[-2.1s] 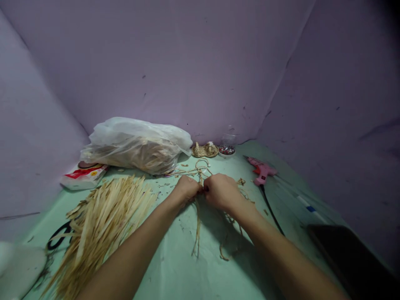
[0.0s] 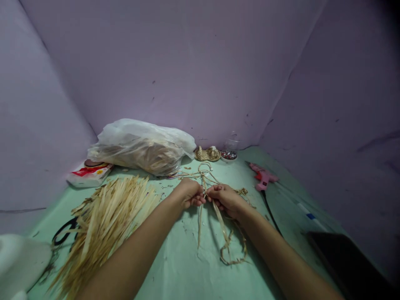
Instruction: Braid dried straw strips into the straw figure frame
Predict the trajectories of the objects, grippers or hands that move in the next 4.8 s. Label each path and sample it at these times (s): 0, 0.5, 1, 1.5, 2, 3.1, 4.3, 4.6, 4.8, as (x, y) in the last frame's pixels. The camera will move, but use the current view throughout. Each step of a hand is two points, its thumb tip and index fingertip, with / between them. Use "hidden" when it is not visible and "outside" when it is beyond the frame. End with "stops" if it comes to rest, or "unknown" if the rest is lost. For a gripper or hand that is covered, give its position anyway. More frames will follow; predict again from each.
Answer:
right hand: (207, 195)/(208, 197) (210, 197)/(207, 198) (204, 200)/(206, 202) (212, 191)/(208, 191) (207, 197)/(208, 197) (207, 195)/(207, 196) (220, 194)/(217, 194) (206, 196)/(205, 197) (207, 199)/(209, 198)

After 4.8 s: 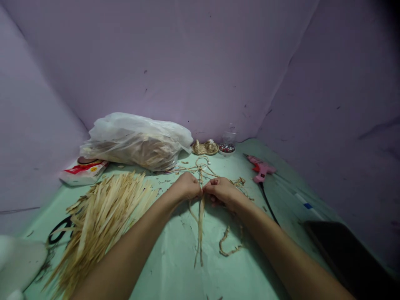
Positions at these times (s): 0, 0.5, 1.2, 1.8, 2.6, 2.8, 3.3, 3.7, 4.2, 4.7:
left hand: (199, 195)/(200, 195) (209, 206)/(207, 207) (203, 191)/(205, 190) (202, 193)/(199, 194) (201, 193)/(201, 194) (199, 195)/(199, 196) (208, 204)/(204, 204) (199, 194)/(201, 196) (199, 198)/(202, 199) (185, 189)/(187, 189)

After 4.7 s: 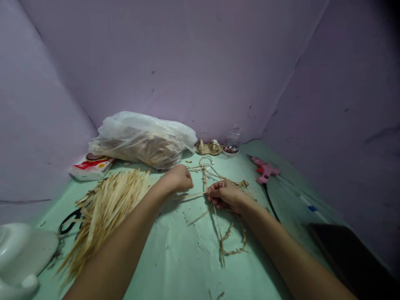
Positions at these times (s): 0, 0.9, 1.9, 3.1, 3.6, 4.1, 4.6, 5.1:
left hand: (189, 187)/(190, 187) (200, 190)/(203, 191) (207, 194)/(203, 192) (207, 195)/(205, 194) (204, 195)/(203, 194) (204, 195)/(202, 194) (201, 195)/(203, 196) (159, 176)/(159, 178)
right hand: (207, 196)/(209, 196) (206, 195)/(208, 195) (224, 198)/(225, 199) (212, 194)/(217, 199) (208, 211)/(208, 215) (206, 194)/(204, 192) (206, 193)/(210, 196) (206, 194)/(208, 199)

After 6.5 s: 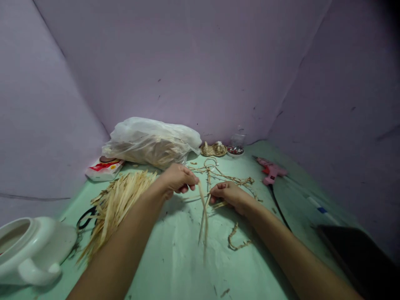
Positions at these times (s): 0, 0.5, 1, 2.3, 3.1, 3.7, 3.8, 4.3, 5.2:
flat dried straw strip: (204, 212) (220, 230) (222, 221) (235, 220) (235, 220) (241, 227) (240, 225) (233, 215) (239, 221)
left hand: (197, 180)/(195, 183) (207, 195)/(208, 195) (207, 195)/(208, 193) (210, 193)/(212, 195) (213, 194)/(213, 195) (214, 194)/(207, 192) (212, 193)/(206, 192) (211, 196)/(210, 196) (213, 195)/(211, 197)
right hand: (210, 193)/(211, 197) (212, 194)/(210, 197) (212, 193)/(212, 196) (212, 192)/(215, 197) (214, 194)/(213, 195) (217, 198)/(217, 200) (216, 199)/(214, 202) (230, 194)/(230, 196) (225, 206)/(223, 209)

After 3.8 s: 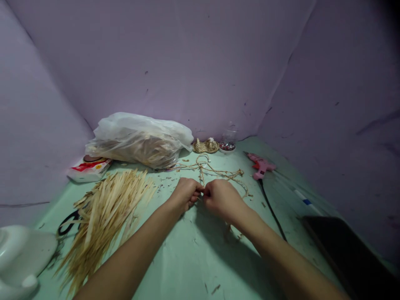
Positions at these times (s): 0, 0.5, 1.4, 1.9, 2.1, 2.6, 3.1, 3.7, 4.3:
flat dried straw strip: (230, 221) (224, 212) (230, 217) (225, 215) (227, 217) (220, 220) (214, 224) (218, 227) (223, 226)
left hand: (203, 191)/(196, 190) (202, 193)/(201, 193) (204, 192)/(202, 194) (203, 193)/(203, 194) (202, 191)/(203, 193) (195, 192)/(196, 196) (202, 204)/(202, 205) (200, 193)/(200, 195) (200, 194)/(199, 195)
right hand: (207, 197)/(206, 199) (221, 190)/(221, 193) (216, 203)/(214, 206) (213, 187)/(210, 188) (205, 189)/(202, 192) (203, 192)/(202, 194) (205, 193)/(202, 191) (203, 191)/(203, 195) (207, 193)/(206, 196)

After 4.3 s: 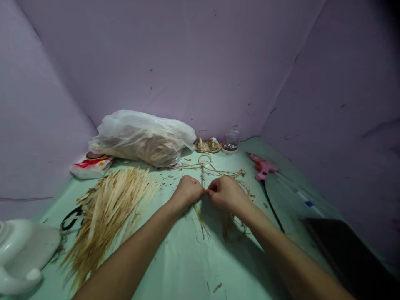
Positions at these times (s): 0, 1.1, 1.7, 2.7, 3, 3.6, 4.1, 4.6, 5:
flat dried straw strip: (225, 225) (192, 224) hidden (180, 224) (178, 220) (177, 217) (183, 214) (181, 218) (181, 218)
left hand: (202, 193)/(202, 194) (200, 193)/(200, 194) (207, 203)/(204, 202) (206, 197)/(207, 198) (199, 197)/(200, 200) (201, 196)/(199, 195) (202, 196)/(199, 193) (203, 195)/(200, 194) (197, 196)/(199, 197)
right hand: (209, 192)/(209, 195) (202, 192)/(203, 194) (204, 194)/(205, 193) (203, 193)/(203, 194) (203, 193)/(203, 194) (205, 195)/(204, 196) (206, 201)/(203, 202) (205, 188)/(204, 188) (201, 193)/(202, 196)

